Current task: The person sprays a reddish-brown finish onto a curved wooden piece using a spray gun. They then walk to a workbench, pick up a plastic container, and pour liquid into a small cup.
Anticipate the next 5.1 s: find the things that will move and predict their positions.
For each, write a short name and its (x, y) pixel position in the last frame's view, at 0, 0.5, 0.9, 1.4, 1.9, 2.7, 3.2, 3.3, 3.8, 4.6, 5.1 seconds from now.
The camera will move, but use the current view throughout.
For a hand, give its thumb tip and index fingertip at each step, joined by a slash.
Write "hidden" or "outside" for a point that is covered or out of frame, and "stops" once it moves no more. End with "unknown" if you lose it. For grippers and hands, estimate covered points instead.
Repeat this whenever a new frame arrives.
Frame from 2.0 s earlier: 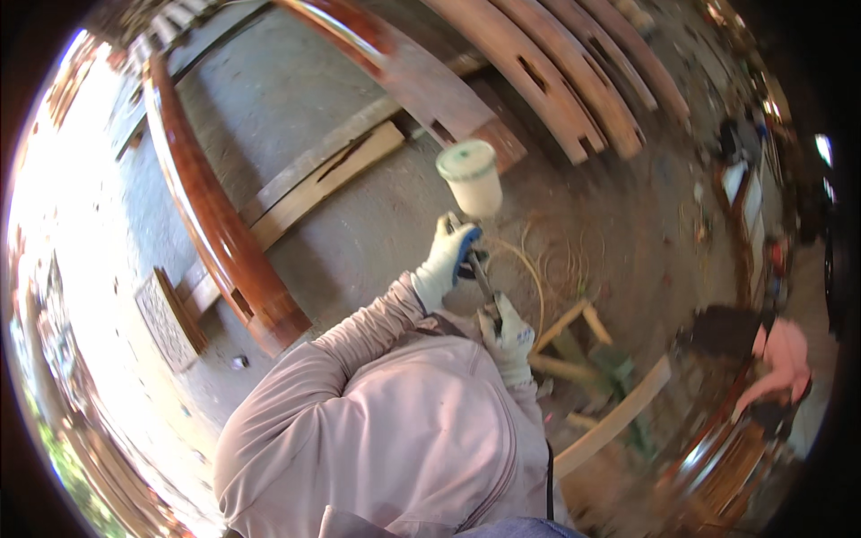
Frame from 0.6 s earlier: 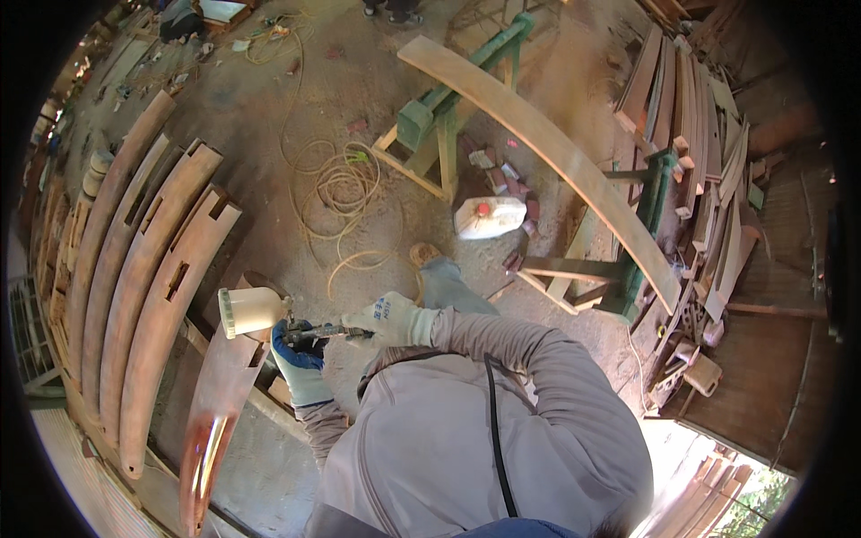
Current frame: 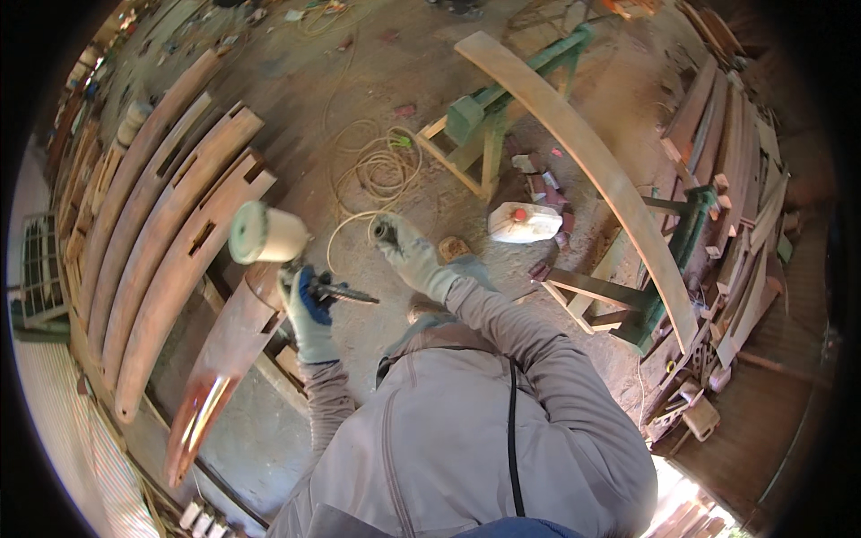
spray gun with green-lidded white cup: (282, 247) (390, 179) (531, 97) (559, 105) (588, 129) hidden hidden hidden hidden hidden hidden
left hand: (302, 272)/(292, 266) (405, 206)/(382, 206) (465, 182)/(449, 165) (342, 370)/(345, 374) (325, 308)/(328, 310) (297, 73)/(297, 73) (286, 108)/(285, 119) (282, 105)/(278, 117) outside outside outside
right hand: (379, 247)/(384, 218) (412, 246)/(409, 214) (533, 138)/(539, 130) (564, 137)/(565, 132) (596, 156)/(612, 131) (429, 89)/(441, 92) outside/(409, 1) (391, 4)/(397, 6) (366, 2)/(372, 6) outside outside

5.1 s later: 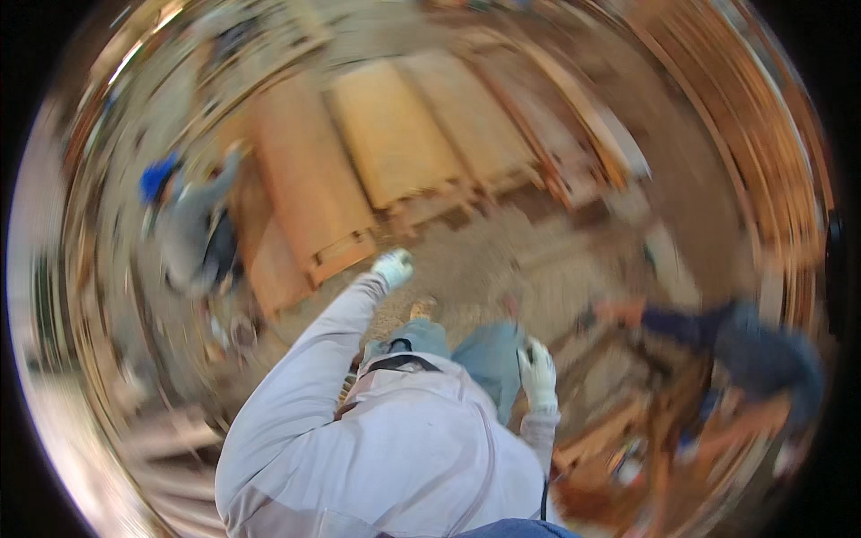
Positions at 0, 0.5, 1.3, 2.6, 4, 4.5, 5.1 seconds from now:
left hand: (409, 268)/(409, 262) (523, 222)/(520, 221) (646, 147)/(643, 148) (633, 238)/(631, 243) outside (276, 526)/(272, 519) (457, 521)/(457, 511)
right hand: (520, 352)/(527, 343) (623, 294)/(629, 291) (687, 243)/(685, 247) (606, 109)/(597, 107) (341, 319)/(341, 313) (298, 384)/(298, 376) outside

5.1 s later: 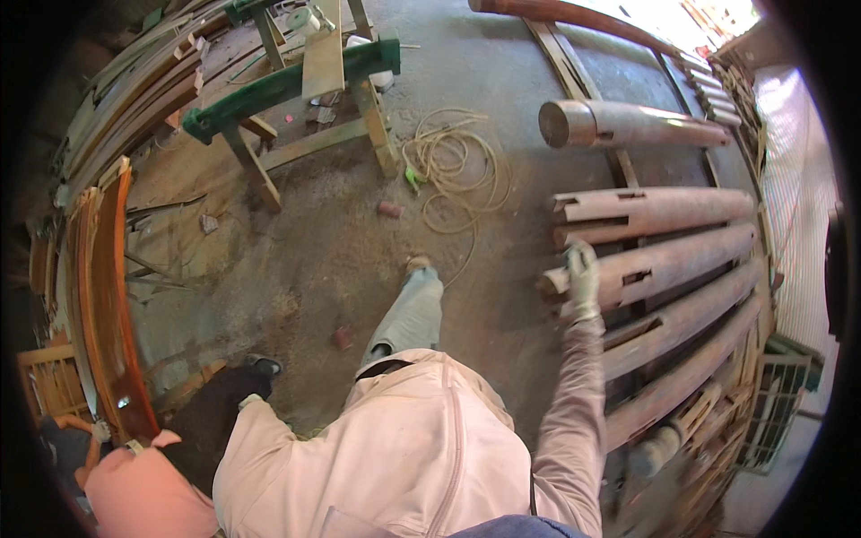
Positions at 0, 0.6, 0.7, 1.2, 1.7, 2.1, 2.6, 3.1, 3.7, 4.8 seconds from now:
white plastic jerrycan: (370, 65) (370, 65) (370, 65) (370, 65) (371, 79) (386, 47) (460, 8) (580, 75) (618, 214) (542, 501)
red screw cap: hidden (376, 47) (376, 47) (376, 47) (384, 81) (398, 31) outside (593, 76) (650, 248) (542, 537)
left hand: (258, 373)/(263, 375) (459, 114)/(456, 120) (456, 122)/(455, 127) (396, 58)/(392, 61) (360, 81)/(368, 84) (393, 50)/(391, 58) (466, 8)/(461, 20) (584, 74)/(586, 86) (627, 213)/(626, 217) (557, 498)/(559, 493)
right hand: (570, 259)/(568, 252) (600, 277)/(598, 283) (619, 218)/(617, 224) (594, 83)/(595, 81) (595, 15)/(597, 18) (566, 1)/(570, 3) outside (438, 45)/(436, 50) (426, 98)/(417, 103) (402, 341)/(392, 328)

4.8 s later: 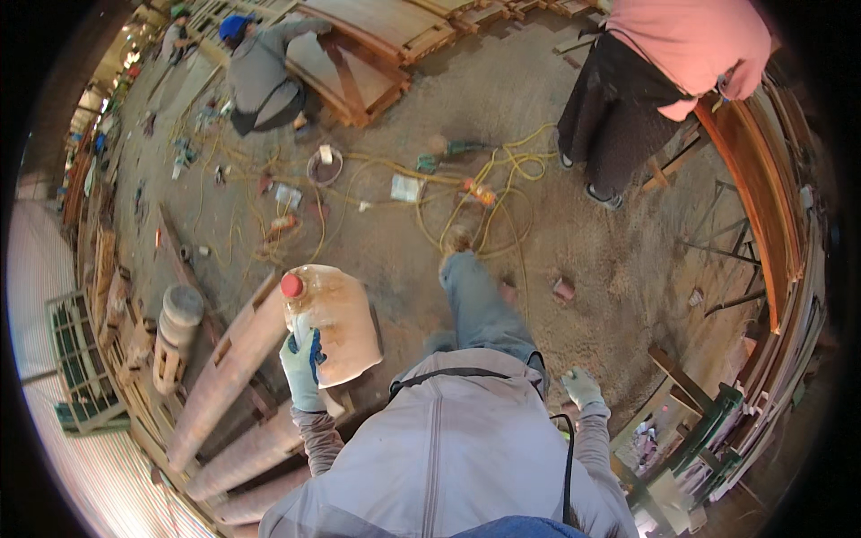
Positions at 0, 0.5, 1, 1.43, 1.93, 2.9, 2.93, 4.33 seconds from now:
white plastic jerrycan: (331, 323) (352, 76) outside outside outside outside outside outside
red screw cap: (292, 285) (343, 46) outside outside outside outside outside hidden
left hand: (313, 332)/(313, 334) (336, 95)/(332, 99) outside outside outside outside outside outside
right hand: (560, 376)/(568, 375) (497, 86)/(505, 73) outside outside outside outside outside outside

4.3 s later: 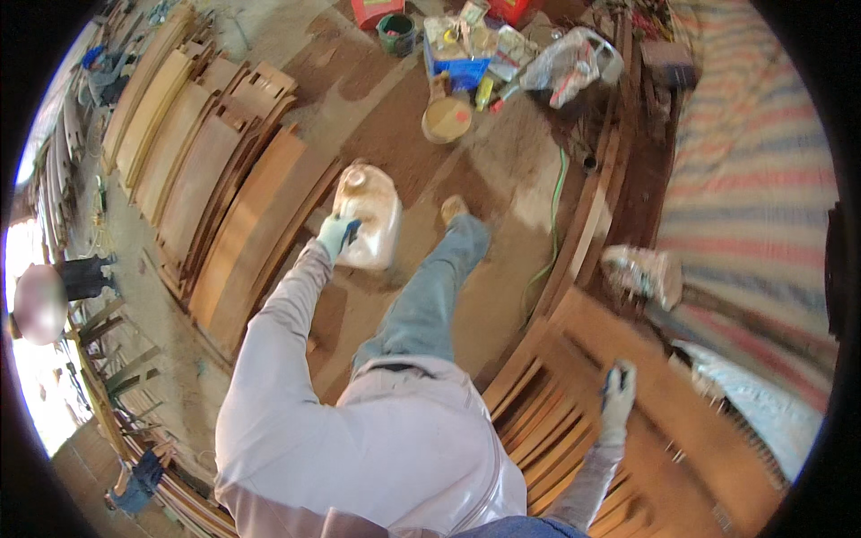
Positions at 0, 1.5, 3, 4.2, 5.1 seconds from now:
white plastic jerrycan: (366, 218) (386, 132) stops
spray gun with stained open cup: (470, 19) (470, 19) (365, 156) (400, 121) (465, 110)
stained plastic funnel: hidden (484, 43) (386, 78) (376, 88) (376, 88)
left hand: (358, 220)/(354, 221) (434, 56)/(410, 51) (364, 173)/(365, 172) (387, 149)/(388, 146) (453, 130)/(451, 122)
right hand: (615, 369)/(615, 366) (492, 77)/(495, 59) (402, 75)/(398, 75) (577, 61)/(589, 62) (584, 54)/(585, 48)

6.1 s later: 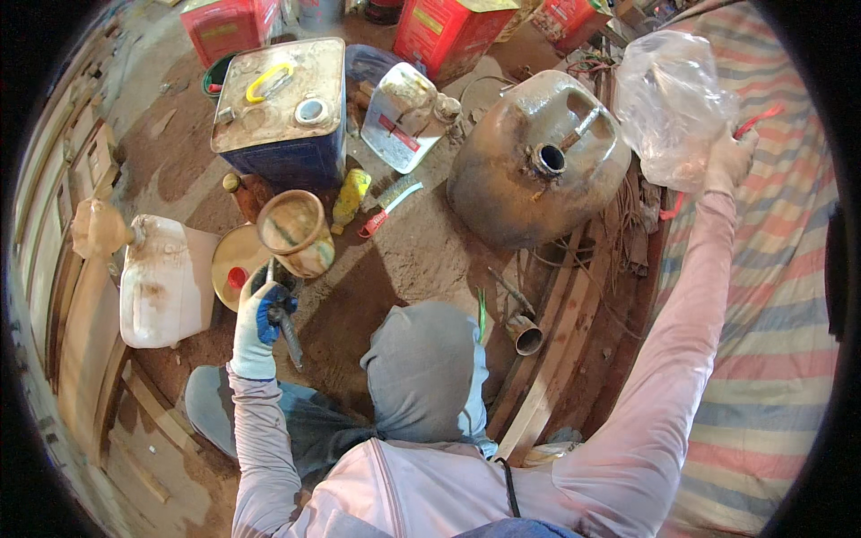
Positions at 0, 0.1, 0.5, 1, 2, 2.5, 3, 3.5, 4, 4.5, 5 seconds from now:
spray gun with stained open cup: (291, 256) (306, 259) (360, 266) (412, 255) (367, 294) (351, 305) (353, 305) (351, 304) (354, 303) (370, 298) (410, 247)
clear plastic bag with red strip: (675, 110) (654, 109) (629, 137) (627, 162) (513, 266) (437, 266) (424, 262) (411, 270) (416, 265) (486, 248) (627, 159)
large brown-stained jerrycan: (538, 161) (538, 161) (522, 162) (520, 171) (412, 237) (387, 235) (387, 231) (395, 231) (395, 230) (400, 228) (505, 183)
left hand: (270, 282)/(275, 263) (284, 284)/(288, 265) (333, 297)/(328, 269) (381, 276)/(368, 245) (346, 314)/(333, 289) (337, 318)/(326, 296) (340, 320)/(325, 299) (341, 321)/(324, 299) (343, 320)/(323, 296) (351, 316)/(338, 287) (379, 281)/(375, 245)
right hand: (729, 124)/(737, 127) (707, 113)/(721, 110) (575, 104)/(581, 112) (584, 117)/(593, 130) (480, 205)/(517, 223) (407, 246)/(434, 240) (402, 247)/(429, 238) (391, 242)/(436, 250) (392, 242)/(429, 248) (457, 203)/(488, 210) (593, 117)/(591, 128)

